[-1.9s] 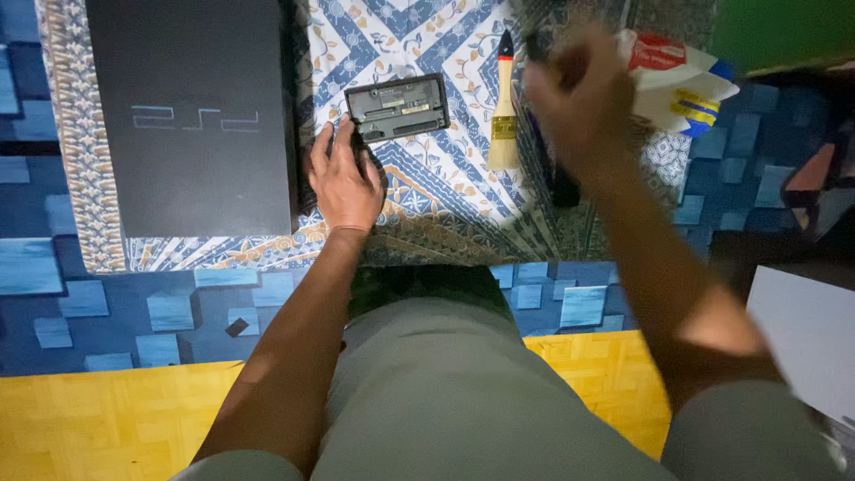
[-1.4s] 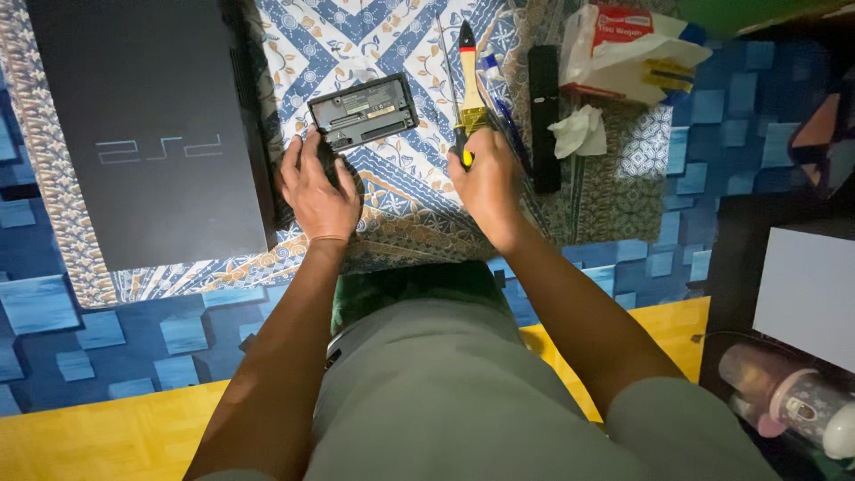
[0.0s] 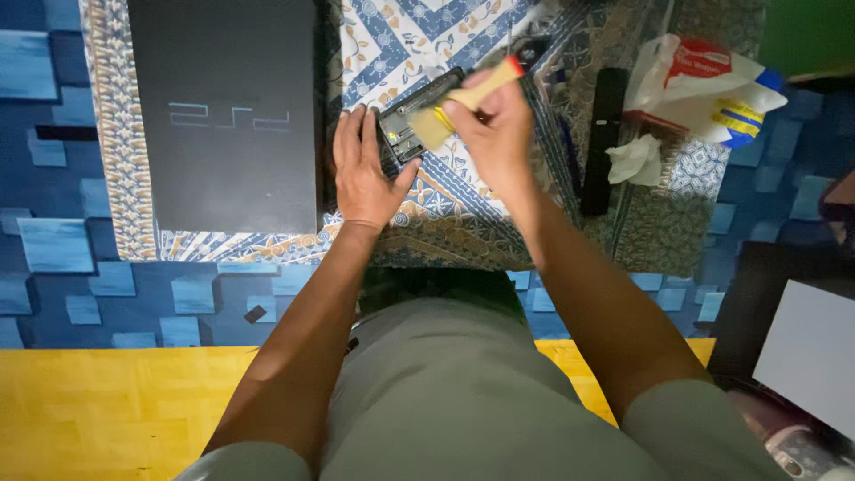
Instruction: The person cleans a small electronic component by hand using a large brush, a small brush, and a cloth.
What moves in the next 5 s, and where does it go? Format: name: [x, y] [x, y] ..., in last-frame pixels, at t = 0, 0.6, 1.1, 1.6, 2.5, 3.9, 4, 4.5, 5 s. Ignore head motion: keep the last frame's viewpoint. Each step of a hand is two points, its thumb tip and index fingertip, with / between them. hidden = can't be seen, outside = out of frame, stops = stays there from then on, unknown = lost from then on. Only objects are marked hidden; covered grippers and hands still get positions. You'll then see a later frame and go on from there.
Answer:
wooden-handled paintbrush: [468, 99] [415, 122] [398, 163] [440, 129] [442, 114] [487, 70] [487, 69] [486, 59] [487, 43]
right hand: [452, 102]/[467, 82] [402, 132]/[404, 124] [394, 177]/[396, 164] [420, 145]/[423, 139] [435, 124]/[434, 123] [473, 81]/[476, 66] [474, 76]/[477, 61] [473, 75]/[476, 62] [473, 60]/[477, 45]

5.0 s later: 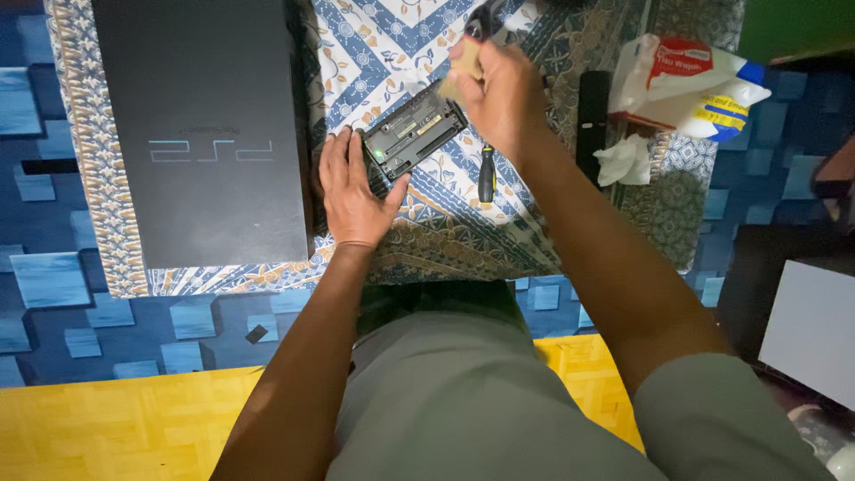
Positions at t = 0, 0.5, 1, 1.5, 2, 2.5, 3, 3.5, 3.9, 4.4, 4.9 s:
wooden-handled paintbrush: [466, 59] [419, 79] [407, 92] [368, 131] [378, 127] [401, 97] [368, 151] [364, 147] [383, 158] [392, 146] [390, 142]
right hand: [454, 75]/[456, 60] [413, 89]/[415, 76] [401, 101]/[399, 97] [367, 138]/[372, 134] [372, 128]/[385, 132] [398, 99]/[401, 107] [370, 160]/[370, 153] [371, 167]/[379, 153] [388, 172]/[396, 164] [385, 163]/[388, 146] [389, 162]/[385, 144]

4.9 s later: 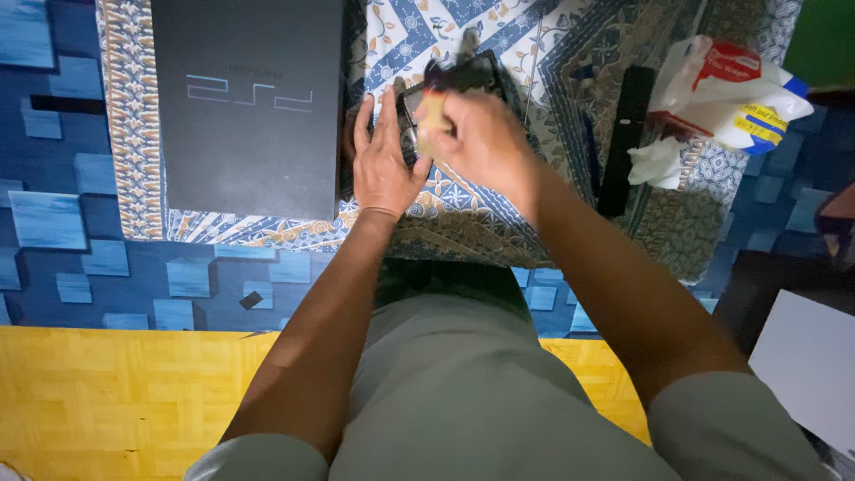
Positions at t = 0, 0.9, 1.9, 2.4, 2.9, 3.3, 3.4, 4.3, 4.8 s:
wooden-handled paintbrush: [432, 111] [423, 72] [443, 47] [479, 35] [512, 34] [513, 38] [516, 49] [512, 61] [478, 70]
right hand: [428, 131]/[425, 113] [413, 84]/[414, 66] [437, 63]/[436, 45] [466, 45]/[478, 42] [503, 50]/[510, 37] [501, 54]/[504, 40] [512, 58]/[509, 47] [505, 71]/[511, 67] [476, 74]/[475, 67]

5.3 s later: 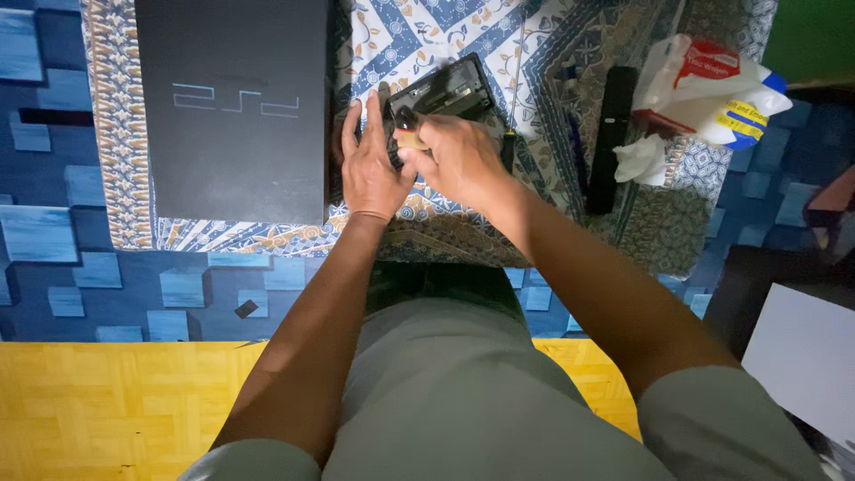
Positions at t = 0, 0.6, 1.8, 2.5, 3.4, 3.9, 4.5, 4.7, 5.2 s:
wooden-handled paintbrush: [407, 135] [507, 92] [477, 51] [508, 19] [491, 31] [495, 69] [396, 142] [422, 85] [460, 71]
right hand: [405, 149]/[405, 133] [501, 100]/[495, 92] [469, 53]/[469, 47] [497, 24]/[498, 12] [479, 40]/[484, 24] [491, 81]/[485, 81] [393, 156]/[411, 150] [412, 96]/[409, 82] [434, 89]/[435, 73]

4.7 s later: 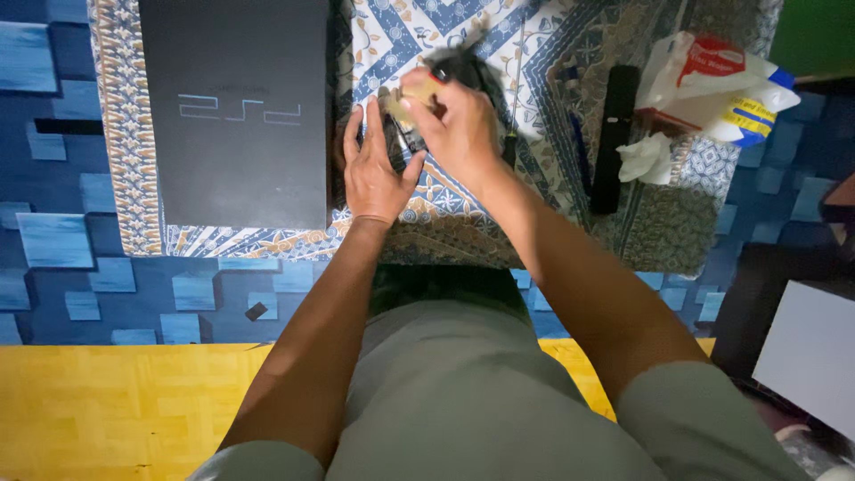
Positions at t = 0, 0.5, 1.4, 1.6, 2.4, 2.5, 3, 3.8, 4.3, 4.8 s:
black PS2 network adapter: [438, 110] [434, 108] [459, 109] [465, 112] [446, 120] [445, 114] [444, 111] [464, 146] [457, 161] [463, 137]
wooden-handled paintbrush: [419, 91] [461, 76] [608, 98] [628, 86] [549, 72] [529, 92] [536, 90] [639, 6] [608, 23] [565, 90]
left hand: [422, 154]/[368, 97] [423, 151]/[368, 97] [445, 162]/[415, 89] [467, 148]/[422, 96] [415, 113]/[448, 112] [410, 109]/[447, 112] [406, 103]/[448, 112] [469, 158]/[477, 109] [468, 167]/[476, 109] [424, 110]/[482, 110]
right hand: [409, 102]/[406, 88] [430, 95]/[432, 78] [560, 111]/[568, 93] [575, 91]/[578, 81] [500, 84]/[495, 70] [483, 101]/[481, 87] [491, 109]/[488, 87] [559, 20]/outside [543, 38]/[539, 18] [501, 92]/[508, 68]

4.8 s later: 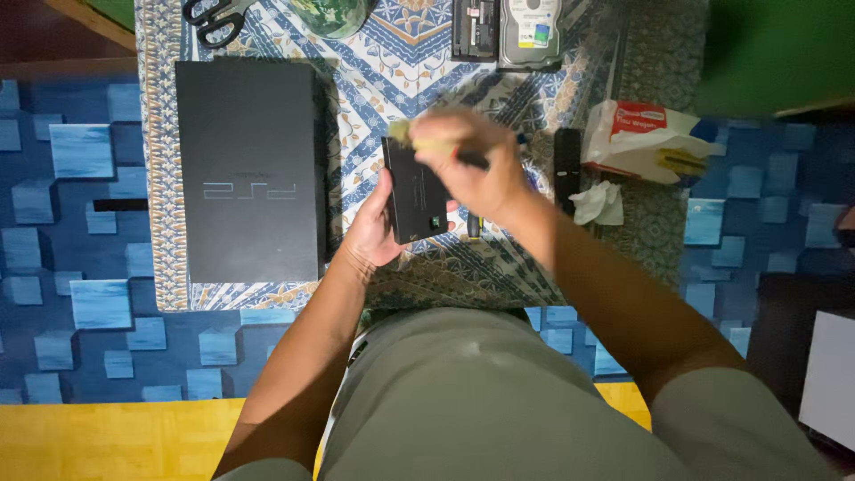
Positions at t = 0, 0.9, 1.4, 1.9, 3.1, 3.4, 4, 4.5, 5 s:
black PS2 network adapter: [415, 188] [398, 166] [400, 165] [380, 172] [374, 152] [375, 149] [379, 148] [364, 149] [373, 160]
wooden-handled paintbrush: [438, 144] [436, 180] [430, 204] [521, 127] [458, 162] stops
blue toothbrush: [529, 191] [529, 191] [529, 191] [529, 191] [462, 174] [360, 213] [362, 212] [395, 192] [355, 219]
left hand: [378, 169]/[432, 166] [349, 149]/[423, 147] [353, 148]/[418, 139] [335, 155]/[397, 149] [330, 138]/[386, 126] [334, 135]/[387, 125] [336, 131]/[387, 123] [323, 139]/[380, 137] [343, 142]/[391, 124]
right hand: [424, 150]/[422, 132] [433, 194]/[429, 182] [435, 206]/[428, 192] [509, 125]/[515, 127] [497, 171]/[487, 168] [441, 194]/[435, 188] [446, 201]/[441, 196] [461, 182]/[456, 172] [424, 210]/[430, 214]

